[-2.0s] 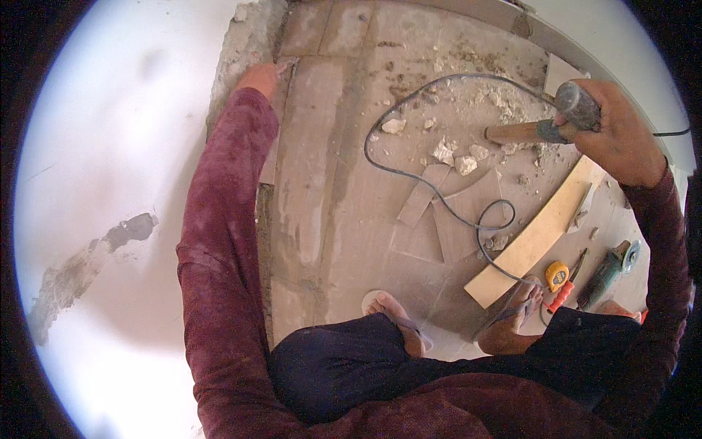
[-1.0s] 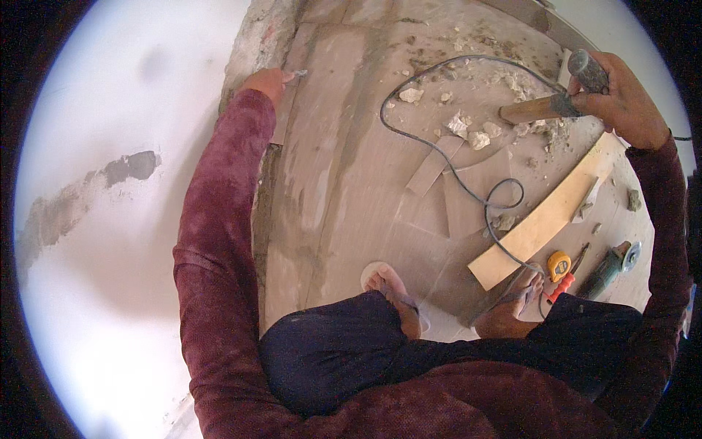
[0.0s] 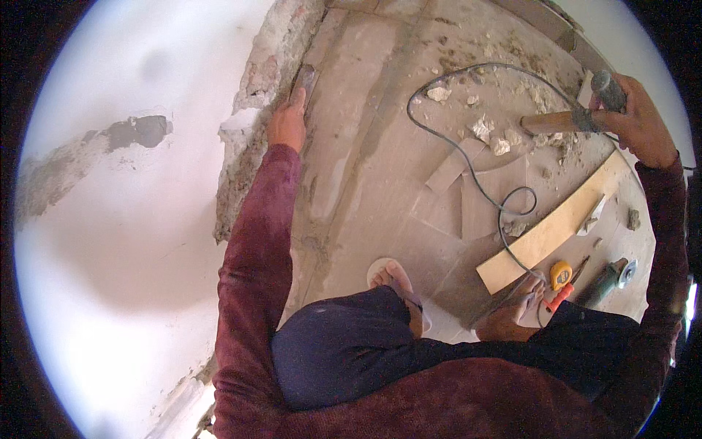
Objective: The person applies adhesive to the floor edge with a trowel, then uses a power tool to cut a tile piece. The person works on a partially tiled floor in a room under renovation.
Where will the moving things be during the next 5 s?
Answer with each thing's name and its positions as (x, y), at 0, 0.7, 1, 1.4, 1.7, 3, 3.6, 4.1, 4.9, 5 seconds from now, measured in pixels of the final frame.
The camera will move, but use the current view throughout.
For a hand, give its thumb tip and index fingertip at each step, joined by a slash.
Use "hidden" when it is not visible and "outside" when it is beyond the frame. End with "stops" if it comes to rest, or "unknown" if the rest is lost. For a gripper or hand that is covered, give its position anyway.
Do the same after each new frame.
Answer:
hammer with wooden handle: (578, 121) (565, 114) (577, 121) (573, 123) (564, 119) (555, 133) (548, 135) (559, 147) (553, 131) (557, 133)
flat metal chisel: (304, 81) (300, 87) (304, 109) (301, 79) (301, 90) (307, 86) (308, 99) (300, 128) (303, 144) (300, 155)
left hand: (295, 112)/(298, 91) (296, 110)/(303, 90) (295, 135)/(300, 116) (292, 102)/(298, 84) (290, 113)/(297, 94) (297, 110)/(299, 91) (293, 123)/(303, 99) (296, 153)/(297, 131) (299, 171)/(300, 146) (296, 181)/(294, 157)
right hand: (595, 111)/(596, 86) (594, 109)/(596, 88) (596, 114)/(595, 82) (598, 113)/(599, 90) (596, 110)/(595, 83) (589, 121)/(587, 88) (591, 110)/(594, 98) (594, 130)/(597, 115) (590, 115)/(592, 89) (591, 118)/(594, 86)

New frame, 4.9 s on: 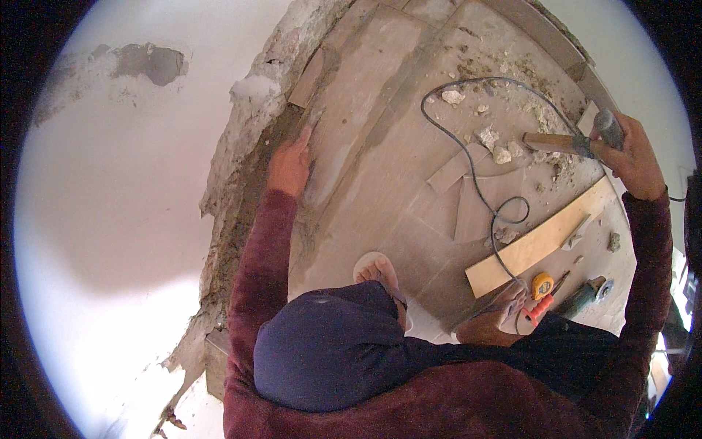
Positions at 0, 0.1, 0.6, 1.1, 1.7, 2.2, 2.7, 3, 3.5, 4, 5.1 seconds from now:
hammer with wooden handle: (578, 145) (580, 148) (578, 149) (576, 147) (580, 147) (586, 155) (571, 180) (531, 229) (494, 203) (504, 208) (504, 208)
flat metal chisel: (310, 124) (305, 134) (322, 85) (330, 74) (361, 34) (348, 42) (359, 159) (399, 165) (373, 177) (373, 200) (373, 200)
left hand: (303, 150)/(308, 125) (298, 159)/(301, 135) (315, 107)/(318, 88) (323, 100)/(327, 81) (346, 49)/(349, 39) (335, 57)/(344, 46) (352, 180)/(352, 156) (380, 189)/(380, 167) (355, 180)/(346, 158) (385, 187)/(390, 157) (286, 399)/(286, 398)
right hand: (599, 142)/(603, 121) (599, 146)/(605, 119) (597, 152)/(595, 128) (600, 149)/(601, 131) (601, 145)/(605, 139) (607, 159)/(610, 153) (584, 219)/(588, 186) (508, 275)/(508, 254) (482, 260)/(482, 247) (652, 341)/(655, 333) (351, 159)/(351, 146)

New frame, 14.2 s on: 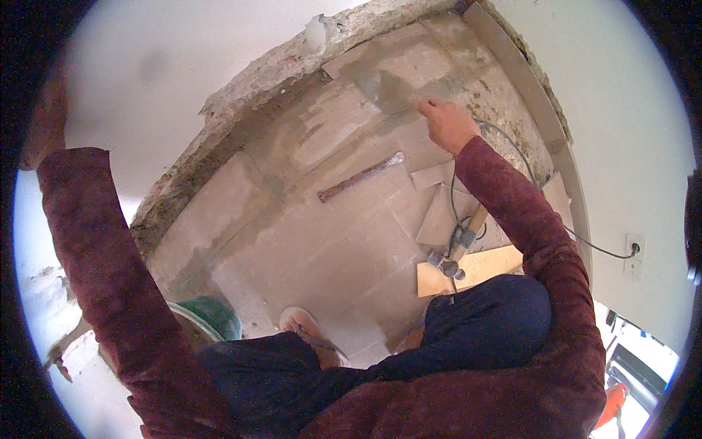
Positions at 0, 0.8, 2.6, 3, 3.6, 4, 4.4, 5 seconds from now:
mortar trowel: (393, 93) (384, 84) (417, 68) (376, 101) (299, 183) (166, 359) (184, 342) hidden
right hand: (436, 121)/(419, 101) (426, 107)/(417, 94) (446, 92)/(445, 88) (418, 132)/(414, 122) (375, 178)/(360, 161) (186, 335)/(163, 328) (212, 352)/(211, 341) (542, 381)/(532, 355)

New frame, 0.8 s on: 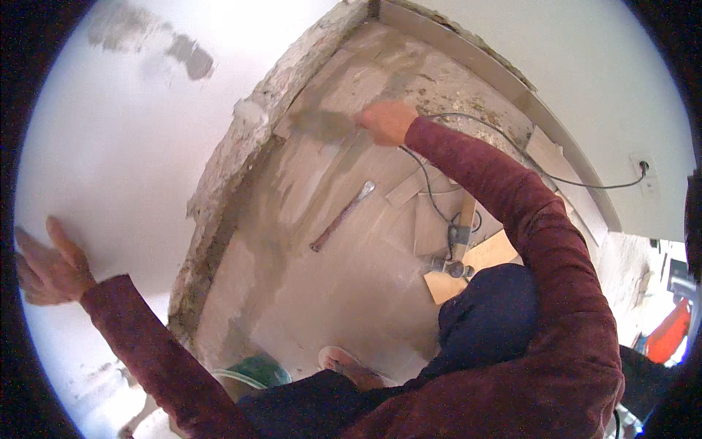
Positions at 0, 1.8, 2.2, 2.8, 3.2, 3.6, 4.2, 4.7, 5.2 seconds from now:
mortar trowel: (329, 124) (353, 94) (326, 145) (287, 244) (219, 412) (238, 398) hidden hidden hidden
right hand: (375, 127)/(364, 119) (389, 104)/(387, 99) (373, 157)/(367, 149) (342, 220)/(325, 209) (223, 389)/(207, 388) (262, 401)/(260, 392) (549, 371)/(537, 344) (572, 340)/(544, 342) (575, 231)/(569, 221)

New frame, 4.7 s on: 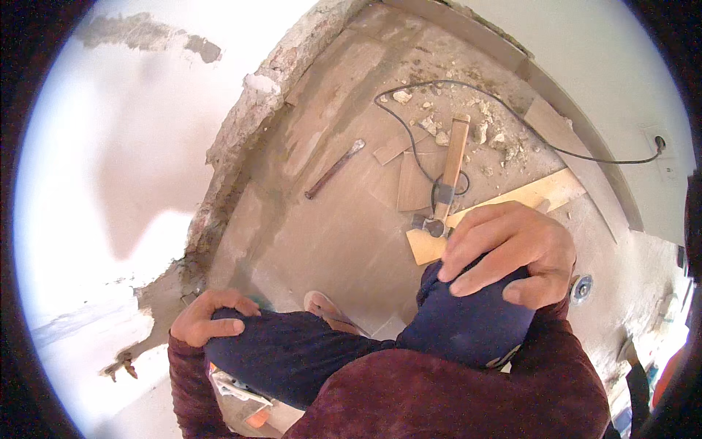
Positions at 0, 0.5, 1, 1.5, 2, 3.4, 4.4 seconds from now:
hammer with wooden handle: (444, 191) (444, 191) (444, 191) (459, 196) (481, 200) (485, 202) (495, 205)
narrow tile strip: (397, 144) (397, 144) (397, 144) (397, 144) (397, 144) (287, 143) (282, 121)
wide broken tile piece: (418, 179) (418, 179) (418, 179) (427, 184) (415, 189) stops
left hand: (242, 334)/(252, 319) (284, 285)/(273, 272) (401, 190)/(395, 187) (411, 197)/(409, 197) (391, 205)/(386, 204) (279, 166)/(272, 147) (282, 139)/(279, 128)
right hand: (511, 298)/(466, 288) (567, 197)/(560, 186) (451, 247)/(453, 225) (441, 242)/(440, 225) (463, 244)/(465, 225) (467, 244)/(468, 224) (475, 248)/(480, 229)

